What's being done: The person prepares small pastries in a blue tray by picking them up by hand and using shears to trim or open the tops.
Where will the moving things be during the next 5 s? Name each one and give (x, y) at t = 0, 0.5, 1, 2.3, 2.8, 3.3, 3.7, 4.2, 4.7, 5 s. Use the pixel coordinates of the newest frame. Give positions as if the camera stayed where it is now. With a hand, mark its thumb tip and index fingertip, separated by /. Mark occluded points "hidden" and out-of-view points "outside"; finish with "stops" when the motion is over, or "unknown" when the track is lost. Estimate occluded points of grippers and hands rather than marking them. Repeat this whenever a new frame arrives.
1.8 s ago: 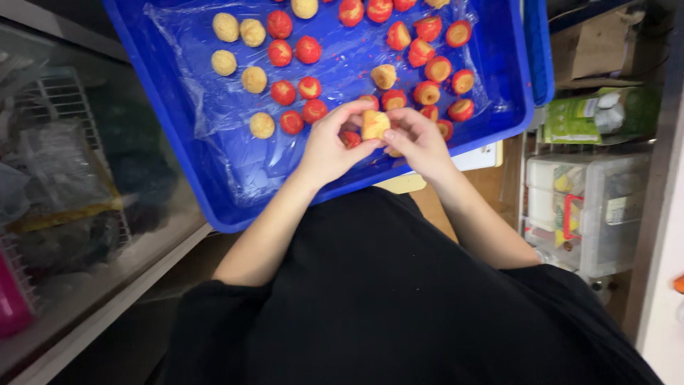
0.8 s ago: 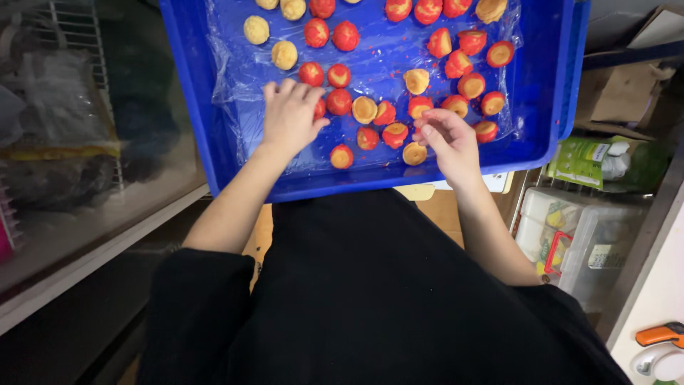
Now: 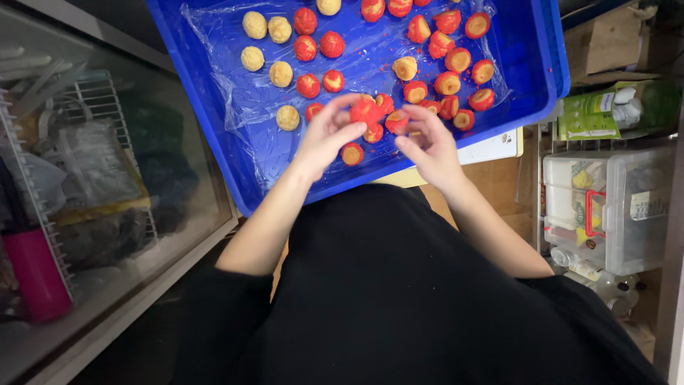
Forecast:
red-topped pastry: (364, 111) (384, 142) (426, 137) (504, 99) (495, 82) (422, 56) (402, 68) (417, 65) stops
red-topped pastry: (400, 5) (400, 5) (400, 5) (400, 5) (400, 5) (400, 5) (400, 5) outside (447, 29) (479, 63)
left hand: (364, 127)/(363, 99) (369, 124)/(385, 127) (418, 168)/(419, 135) (490, 117)/(490, 108) (485, 115)/(482, 76) (420, 76)/(414, 38) (397, 88)/(397, 54) (406, 84)/(396, 65) (455, 71)/(443, 41) (491, 89)/(482, 58)
right hand: (398, 140)/(404, 109) (386, 166)/(384, 118) (435, 153)/(412, 114) (492, 121)/(468, 87) (491, 101)/(458, 69) (466, 66)/(453, 36) (463, 64)/(455, 42) (417, 19)/outside (474, 21)/(444, 18) (500, 63)/(463, 46)

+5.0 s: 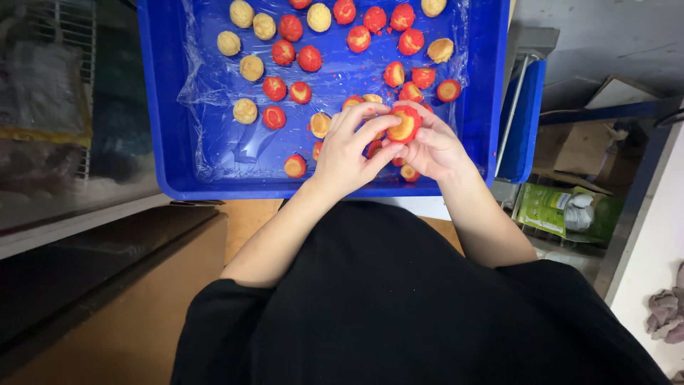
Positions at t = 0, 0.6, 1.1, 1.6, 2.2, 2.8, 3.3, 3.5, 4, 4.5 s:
red-topped pastry: (403, 124) (408, 131) (410, 124) (410, 135) (412, 134) (416, 137) (415, 133) (411, 137) (414, 124) (365, 85)
left hand: (402, 150)/(397, 120) (410, 156)/(402, 129) (400, 145)/(394, 120) (403, 153)/(398, 138) (406, 156)/(406, 139) (415, 170)/(408, 144) (398, 131)/(413, 127) (403, 136)/(410, 135) (404, 145)/(403, 109) (366, 103)/(370, 61)
right hand: (421, 130)/(398, 104) (422, 137)/(404, 109) (400, 148)/(414, 97) (401, 155)/(405, 112) (409, 152)/(401, 114) (423, 144)/(405, 115) (421, 141)/(403, 115) (414, 141)/(398, 117) (420, 129)/(402, 102) (411, 131)/(404, 114)

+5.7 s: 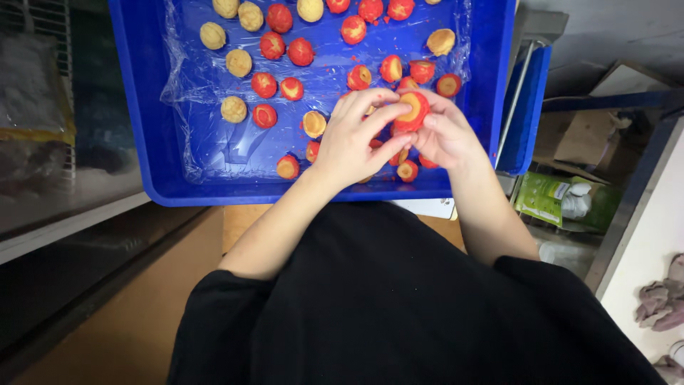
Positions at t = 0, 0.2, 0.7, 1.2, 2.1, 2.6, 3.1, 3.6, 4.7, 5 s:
red-topped pastry: (409, 111) (412, 124) (407, 138) (407, 144) (411, 134) (406, 142) (403, 162) (381, 167) (302, 133) (304, 133)
left hand: (407, 140)/(405, 107) (411, 155)/(411, 120) (414, 164)/(407, 136) (408, 168)/(414, 122) (408, 163)/(407, 134) (410, 166)/(409, 141) (410, 189)/(411, 141) (400, 195)/(400, 151) (323, 143)/(325, 114) (329, 146)/(324, 107)
right hand: (430, 116)/(404, 94) (430, 126)/(408, 105) (418, 140)/(399, 116) (426, 147)/(398, 117) (434, 133)/(400, 116) (427, 139)/(399, 126) (431, 160)/(388, 135) (413, 161)/(371, 142) (301, 152)/(312, 137) (329, 139)/(338, 130)

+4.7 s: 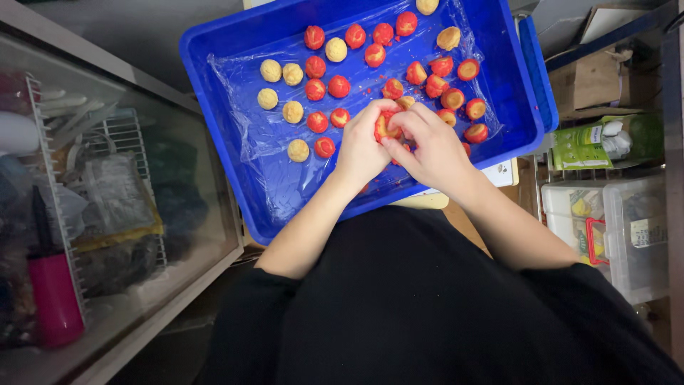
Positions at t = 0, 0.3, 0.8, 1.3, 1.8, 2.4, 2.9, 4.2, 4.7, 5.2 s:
red-topped pastry: (386, 126) (387, 126) (392, 131) (393, 134) (395, 131) (390, 129) (381, 136) outside outside (679, 223)
left hand: (398, 133)/(396, 106) (407, 132)/(396, 98) (405, 149)/(405, 111) (405, 146)/(407, 114) (405, 141)/(407, 110) (400, 141)/(402, 107) (403, 146)/(391, 121) outside outside outside
right hand: (385, 144)/(393, 128) (405, 126)/(410, 116) (397, 155)/(399, 134) (395, 152)/(401, 139) (397, 147)/(400, 137) (395, 148)/(398, 135) (423, 150)/(427, 142) outside outside outside

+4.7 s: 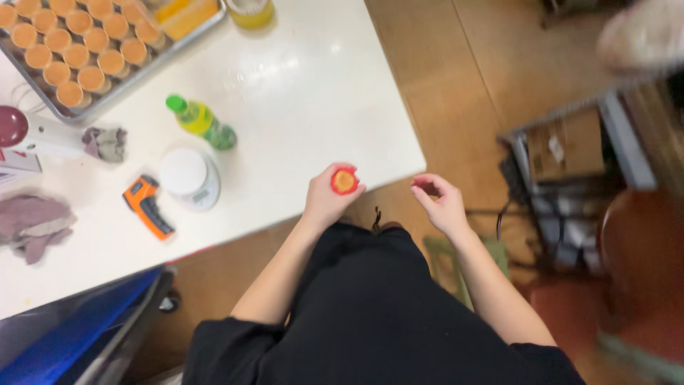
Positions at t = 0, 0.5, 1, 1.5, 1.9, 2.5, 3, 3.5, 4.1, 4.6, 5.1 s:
red-topped pastry: (343, 180) (339, 247) (328, 256) (345, 203) (282, 238) (254, 265) (242, 280) (266, 301) (227, 378) (196, 331) outside
black-handled shears: hidden (367, 39) (409, 57) (452, 138) (323, 215) (281, 247) (286, 246) (319, 298) (288, 364) (245, 312) outside
left hand: (362, 188)/(351, 172) (358, 243)/(344, 232) (346, 252)/(331, 244) (367, 206)/(351, 195) (299, 229)/(279, 217) (267, 265)/(249, 251) (261, 270)/(239, 260) (282, 294)/(262, 280) (250, 355)/(217, 355) (210, 319)/(179, 313) outside
right hand: (409, 189)/(410, 182) (398, 102)/(397, 101) (415, 71)/(421, 70) (457, 128)/(453, 128) (325, 219)/(320, 213) (280, 261)/(271, 254) (289, 252)/(285, 243) (306, 329)/(268, 306) (282, 377)/(264, 344) (236, 334)/(216, 329) outside

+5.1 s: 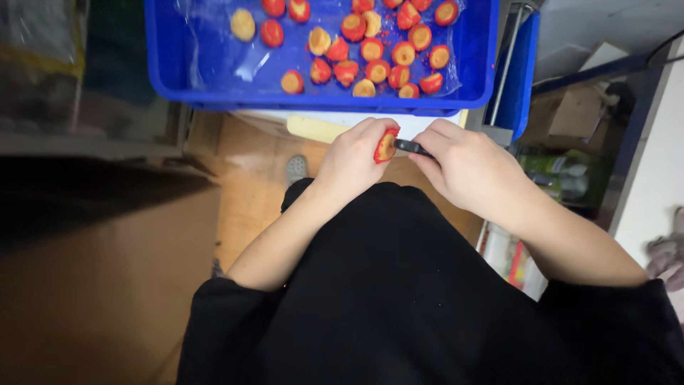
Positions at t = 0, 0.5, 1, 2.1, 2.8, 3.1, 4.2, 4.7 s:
red-topped pastry: (385, 144) (311, 80) (302, 71) (306, 73) (374, 40) (368, 29) (262, 73) (269, 70)
black-handled shears: (417, 148) (355, 78) (330, 108) (322, 99) (400, 55) (405, 36) (294, 100) (362, 113)
left hand: (391, 148)/(394, 127) (325, 90)/(323, 60) (313, 84)/(319, 55) (317, 87)/(326, 55) (386, 65)/(388, 23) (365, 59)/outside (257, 90)/(278, 69) (278, 88)/(280, 59)
right hand: (411, 160)/(413, 142) (338, 92)/(341, 67) (300, 118)/(303, 71) (287, 106)/(305, 79) (379, 58)/(383, 46) (380, 48)/(382, 40) (272, 97)/(268, 81) (342, 101)/(345, 92)

